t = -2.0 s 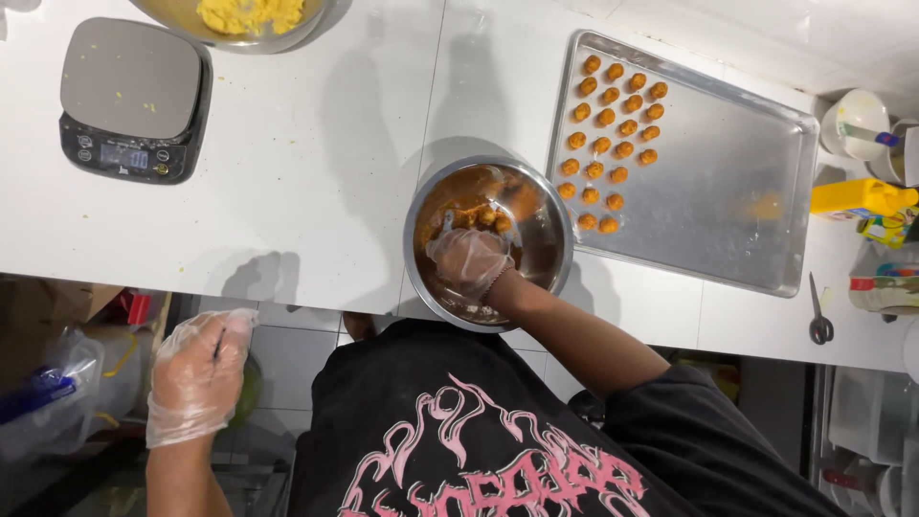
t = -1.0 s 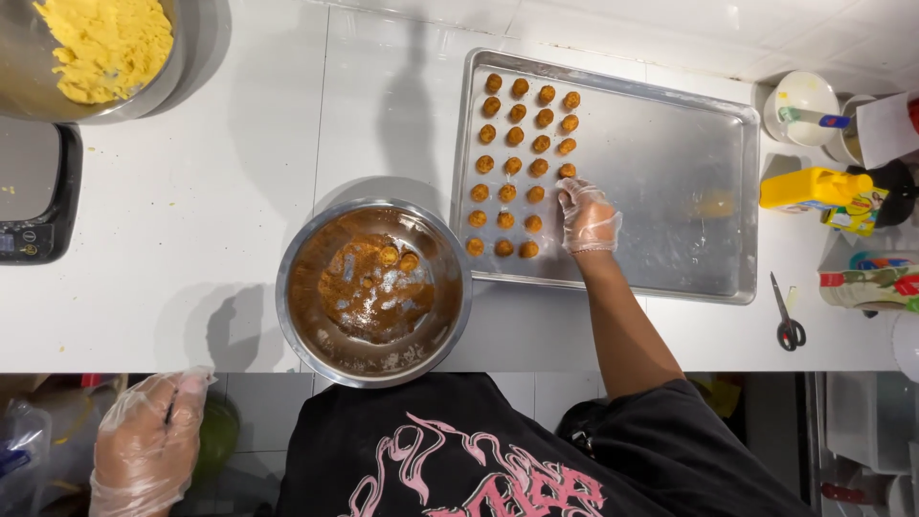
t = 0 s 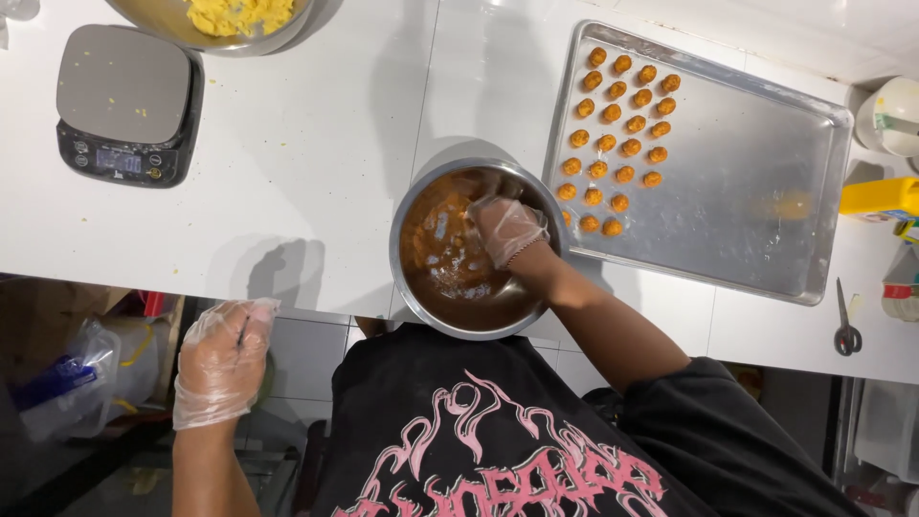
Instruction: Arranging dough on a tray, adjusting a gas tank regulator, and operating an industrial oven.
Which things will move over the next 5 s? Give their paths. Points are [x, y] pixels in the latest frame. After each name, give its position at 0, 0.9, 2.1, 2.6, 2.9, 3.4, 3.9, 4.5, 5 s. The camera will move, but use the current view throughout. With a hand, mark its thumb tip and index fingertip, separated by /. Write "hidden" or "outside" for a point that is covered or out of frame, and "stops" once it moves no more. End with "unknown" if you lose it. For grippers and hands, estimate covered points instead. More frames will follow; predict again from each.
coated dough ball: hidden hidden [439, 264] [440, 267] [448, 261] [463, 252] [447, 274] [450, 278] [461, 270]
left hand: [266, 310]/[266, 325] [244, 297]/[243, 316] [235, 298]/[234, 320] [236, 303]/[236, 327] [237, 303]/[235, 327] [237, 307]/[235, 331] [236, 310]/[234, 333] [257, 297]/[254, 315] [272, 289]/[268, 297]
right hand: [478, 234]/[483, 233] [421, 283]/[422, 235] [432, 271]/[426, 258] [431, 273]/[426, 266] [453, 244]/[462, 257] [448, 268]/[449, 257] [431, 276]/[435, 264] [445, 283]/[441, 267] [466, 273]/[462, 261]

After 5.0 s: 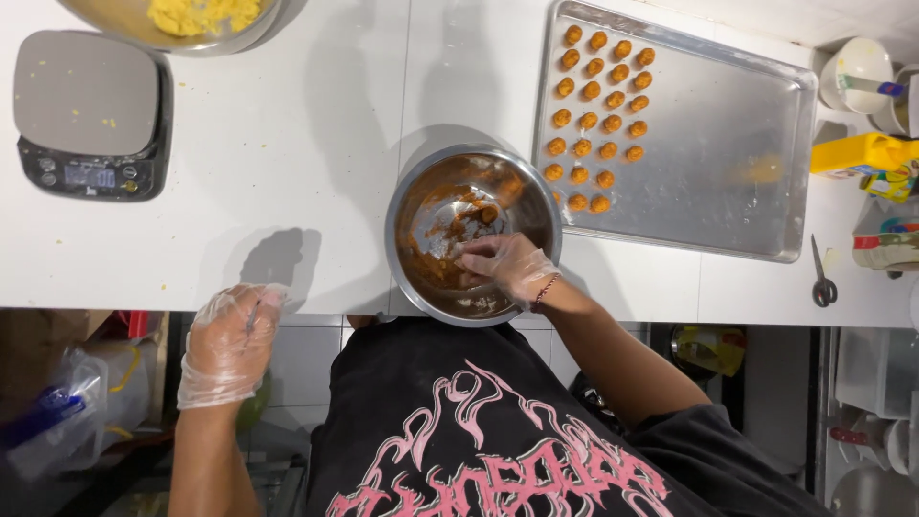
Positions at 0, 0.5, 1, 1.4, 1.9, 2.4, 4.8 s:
coated dough ball: [459, 258] [656, 174] [618, 179] [632, 178] [636, 182] [636, 182] hidden
coated dough ball: [487, 214] [487, 214] [487, 214] [487, 214] [506, 214] [530, 213] hidden
left hand: [273, 295]/[270, 304] [294, 295]/[302, 289] [312, 299]/[310, 301] [313, 298]/[310, 299] [270, 323]/[276, 316] [248, 305]/[257, 299] outside
right hand: [465, 261]/[460, 250] [646, 175]/[651, 161] [616, 184]/[615, 175] [628, 173]/[625, 173] [486, 220]/[489, 227] [526, 221]/[524, 210] [501, 427]/[476, 413]

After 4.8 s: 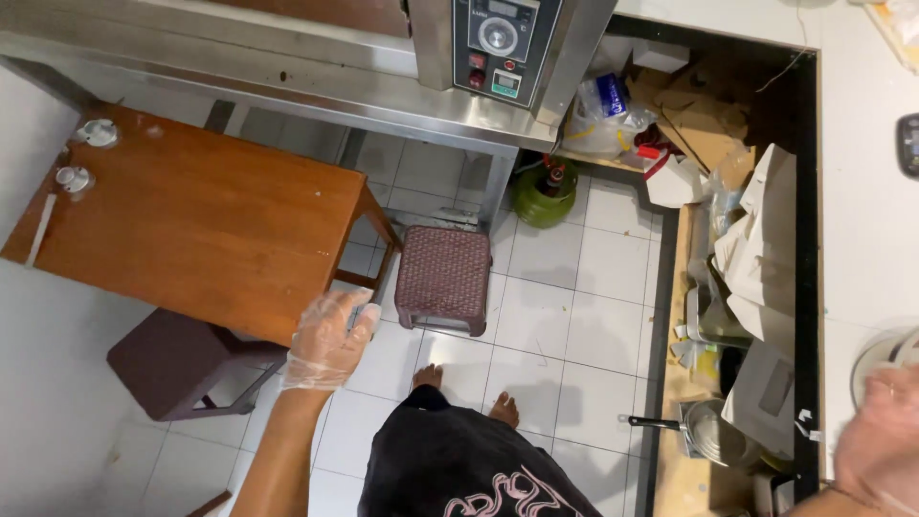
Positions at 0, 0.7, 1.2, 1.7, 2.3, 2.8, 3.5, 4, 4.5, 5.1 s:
gas regulator with orange hose: [553, 175] [553, 175] [553, 175] [554, 169] [547, 177] [551, 173] [549, 169] [565, 149] [582, 165] [580, 166]
left hand: [372, 313]/[365, 294] [442, 262]/[428, 273] [587, 209]/[584, 210] [522, 201]/[520, 200] [514, 200]/[513, 203] [514, 192]/[513, 194] [520, 186]/[521, 190] [534, 193]/[530, 197] [543, 190]/[533, 193] [544, 196]/[536, 206]
right hand: [882, 401]/[869, 381] [779, 275]/[761, 285] [704, 94]/[693, 100] [557, 156]/[553, 157] [536, 186]/[544, 185] [538, 196]/[540, 195] [539, 195]/[538, 193] [562, 178]/[566, 175] [579, 190]/[580, 186] [510, 175]/[509, 172]

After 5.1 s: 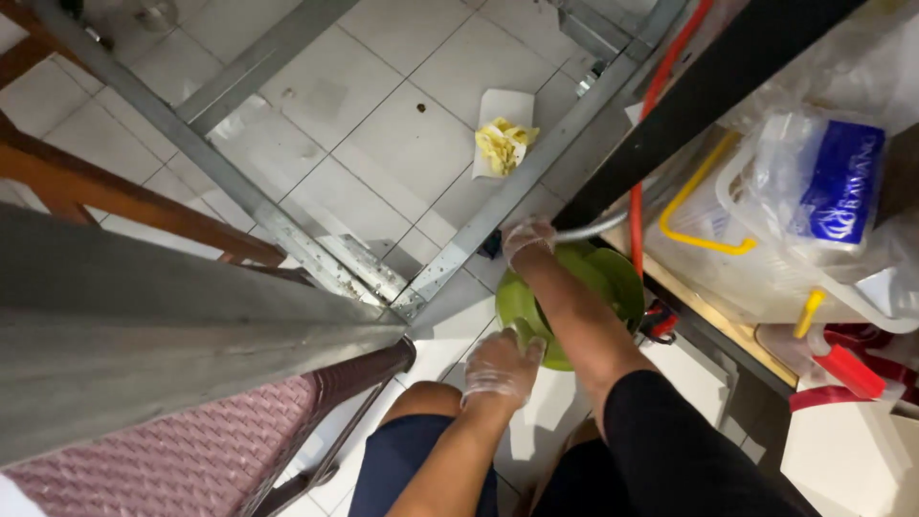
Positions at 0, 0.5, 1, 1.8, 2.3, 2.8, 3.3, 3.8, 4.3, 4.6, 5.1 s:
green gas cylinder: [566, 304] [563, 313] [563, 313] [563, 313] [563, 313] [564, 308] [549, 357] [532, 377] stops
gas regulator with gauge and silver hose: [491, 244] [482, 265] [483, 266] [472, 299] [608, 302] [690, 340] [593, 328] [568, 372] [564, 384] [562, 382] [551, 372]
left hand: [539, 340]/[516, 345] [506, 295]/[507, 316] [489, 283]/[488, 312] [547, 319]/[552, 316] [678, 350]/[663, 357] [572, 343]/[534, 323] [519, 365]/[513, 351] [500, 369]/[504, 371] [516, 365]/[506, 368] [560, 373]/[545, 367] [536, 363]/[542, 360]
right hand: [515, 240]/[518, 234] [528, 269]/[535, 259] [567, 298]/[574, 293] [670, 340]/[644, 319] [605, 264]/[640, 242] [704, 307]/[717, 303] [585, 320]/[604, 290] [553, 384]/[573, 371] [551, 389]/[561, 372] [549, 366]/[556, 352] [547, 404]/[573, 333]

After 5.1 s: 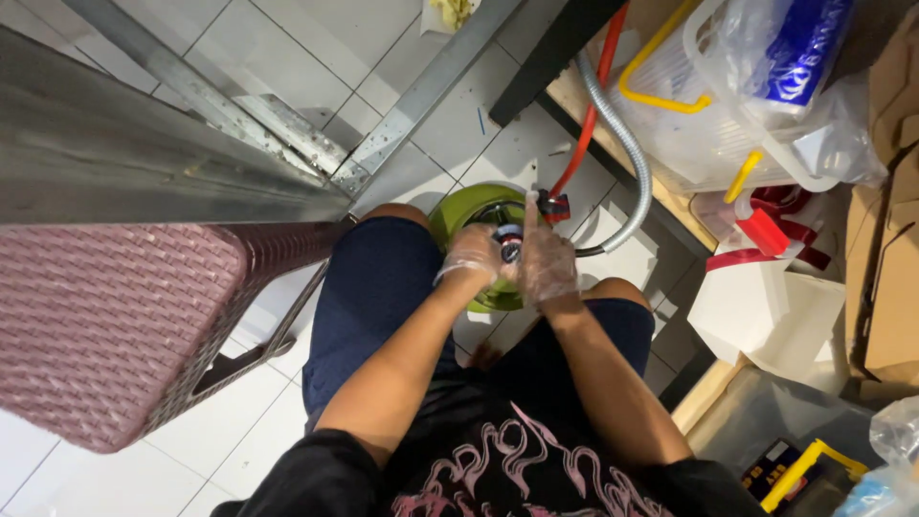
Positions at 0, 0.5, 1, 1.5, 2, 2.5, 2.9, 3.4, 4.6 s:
gas regulator with gauge and silver hose: [508, 246] [512, 246] [498, 258] [514, 245] [511, 244] [514, 247] [504, 257] [491, 275] [500, 245]
left hand: [494, 238]/[500, 235] [505, 225]/[484, 200] [473, 218]/[472, 228] [464, 218]/[468, 230] [464, 220]/[469, 230] [465, 220]/[469, 228] stops
right hand: [503, 270]/[533, 199] [498, 263]/[517, 228] [499, 280]/[489, 240] [514, 265]/[504, 231] [507, 268]/[502, 233] [508, 270]/[507, 235] [499, 274]/[498, 237] [489, 290]/[485, 257] [498, 260]/[496, 226]

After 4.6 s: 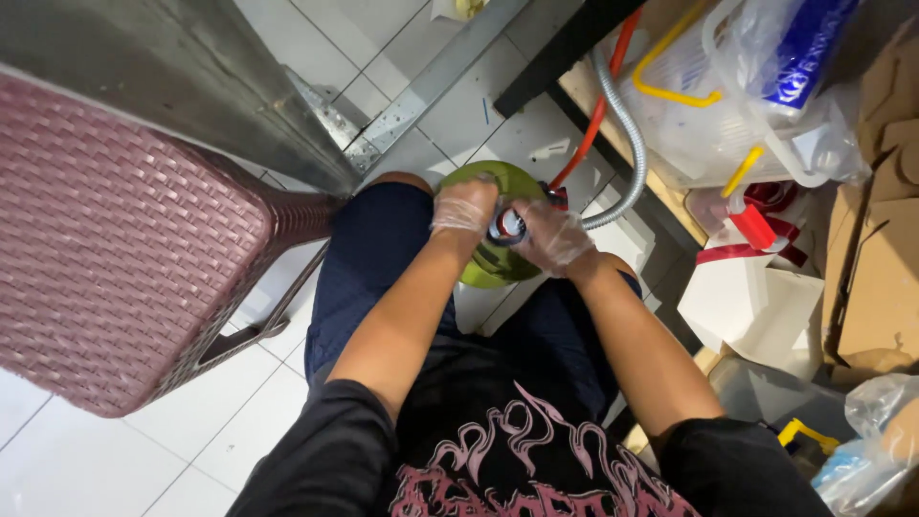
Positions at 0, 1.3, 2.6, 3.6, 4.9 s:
left hand: [478, 195]/[480, 202] [458, 215]/[461, 218] [500, 199]/[502, 202] [524, 171]/[507, 177] outside
right hand: [506, 240]/[505, 207] [506, 232]/[497, 198] [504, 237]/[497, 207] [520, 240]/[518, 188] [783, 134]/[755, 128]

